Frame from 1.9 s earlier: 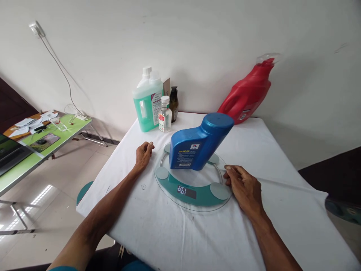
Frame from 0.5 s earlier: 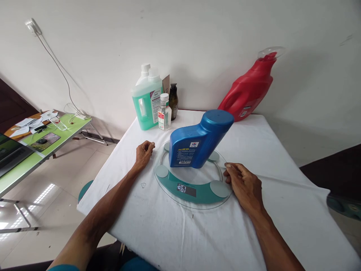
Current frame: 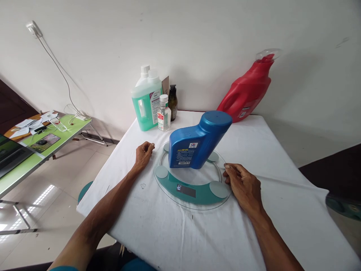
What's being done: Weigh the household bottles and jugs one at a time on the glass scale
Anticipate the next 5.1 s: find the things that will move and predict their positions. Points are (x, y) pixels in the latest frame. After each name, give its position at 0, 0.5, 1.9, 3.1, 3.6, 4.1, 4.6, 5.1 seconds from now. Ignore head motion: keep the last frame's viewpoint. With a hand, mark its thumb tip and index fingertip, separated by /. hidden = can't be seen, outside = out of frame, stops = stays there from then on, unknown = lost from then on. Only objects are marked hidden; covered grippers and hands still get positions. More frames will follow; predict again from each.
blue motor oil bottle: (195, 142) (195, 142) (198, 137) (257, 106) (256, 103) stops
jug of green liquid: (147, 102) (147, 102) (147, 102) (147, 102) (147, 102) (147, 103) (139, 110) (151, 121)
left hand: (154, 144)/(153, 151) (154, 143)/(153, 151) (204, 137)/(190, 130) (249, 121)/(236, 109) (146, 117)/(139, 118) (148, 103)/(141, 112) (136, 105)/(129, 117) (140, 115)/(129, 129)
right hand: (225, 165)/(222, 168) (225, 165)/(222, 168) (237, 162)/(227, 172) unknown

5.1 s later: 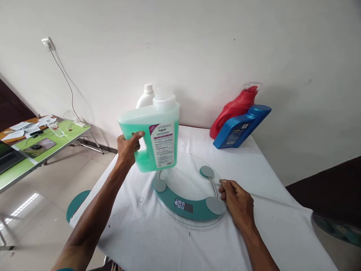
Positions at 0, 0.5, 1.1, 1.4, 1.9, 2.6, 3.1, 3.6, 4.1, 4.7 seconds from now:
jug of green liquid: (153, 135) (192, 153) (195, 150) (195, 150) (195, 150) (195, 150) (195, 150) (195, 150) (195, 150) (188, 157)
left hand: (146, 131)/(133, 142) (190, 150)/(167, 158) (155, 150)/(156, 157) (154, 152)/(150, 164) (154, 152)/(150, 163) (155, 152)/(150, 163) (155, 153)/(150, 164) (155, 153)/(150, 164) (155, 153)/(154, 157) (189, 163)/(180, 157)

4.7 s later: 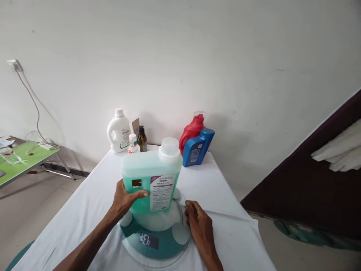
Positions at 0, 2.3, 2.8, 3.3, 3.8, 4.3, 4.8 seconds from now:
jug of green liquid: (152, 181) (166, 140) stops
small clear bottle with white cap: (133, 145) (135, 150) (128, 151) (142, 174) (153, 186) stops
left hand: (148, 189)/(143, 182) (142, 158)/(130, 151) (138, 154)/(130, 154) (153, 190)/(147, 179) (162, 201)/(152, 189) (116, 173)/(123, 176) (124, 177)/(127, 183)

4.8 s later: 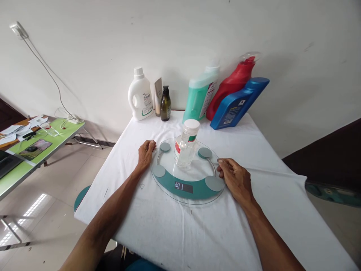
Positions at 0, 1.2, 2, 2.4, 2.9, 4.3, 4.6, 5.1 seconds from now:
small clear bottle with white cap: (186, 145) (186, 145) (186, 145) (186, 145) (186, 145) (212, 111) (213, 111) (210, 115)
left hand: (153, 140)/(155, 145) (154, 141)/(156, 146) (154, 141)/(156, 146) (155, 141)/(156, 146) (152, 139)/(149, 135) (219, 119)/(207, 115) (220, 123)/(207, 117) (172, 110)/(163, 106)
right hand: (218, 160)/(216, 165) (218, 160)/(216, 165) (218, 160)/(217, 165) (218, 160)/(217, 165) (219, 160)/(217, 165) (228, 156)/(223, 168) (226, 159)/(220, 167) unknown

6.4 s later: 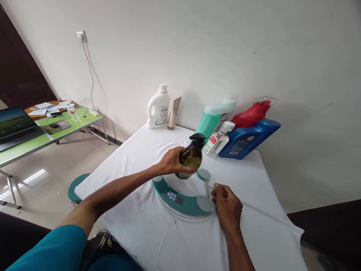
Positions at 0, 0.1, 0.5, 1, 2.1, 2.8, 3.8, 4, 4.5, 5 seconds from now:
round glass scale: (183, 188) (183, 188) (183, 188) (183, 188) (183, 188) (183, 188) (183, 188) (183, 188) (183, 182) (183, 177)
left hand: (195, 170)/(186, 159) (195, 171)/(186, 160) (193, 174)/(189, 151) (158, 143)/(158, 147) (159, 145)/(160, 151) (159, 145)/(160, 151) (161, 146)/(162, 152) (162, 147)/(163, 152) (161, 145)/(163, 151) (162, 141)/(164, 147)

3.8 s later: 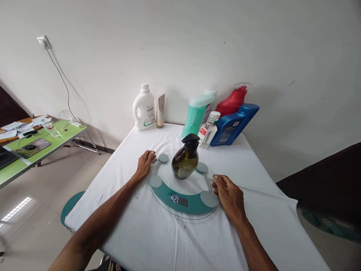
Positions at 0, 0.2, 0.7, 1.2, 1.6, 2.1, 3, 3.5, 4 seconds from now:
dark olive pump bottle: (185, 160) (185, 160) (185, 160) (185, 160) (185, 160) (185, 160) (185, 160) (185, 160) (200, 149)
left hand: (154, 150)/(156, 155) (155, 151)/(157, 155) (154, 149)/(157, 154) (154, 144)/(157, 150) (154, 144)/(157, 151) (154, 146)/(156, 152) (153, 148)/(155, 153) (188, 162)/(171, 135) (201, 155)/(190, 147)
right hand: (214, 175)/(212, 182) (214, 175)/(212, 182) (217, 173)/(210, 179) (215, 171)/(209, 177) (214, 171)/(209, 170) (214, 170)/(208, 172) (216, 172)/(213, 182) (219, 171)/(214, 183) (227, 171)/(218, 182)

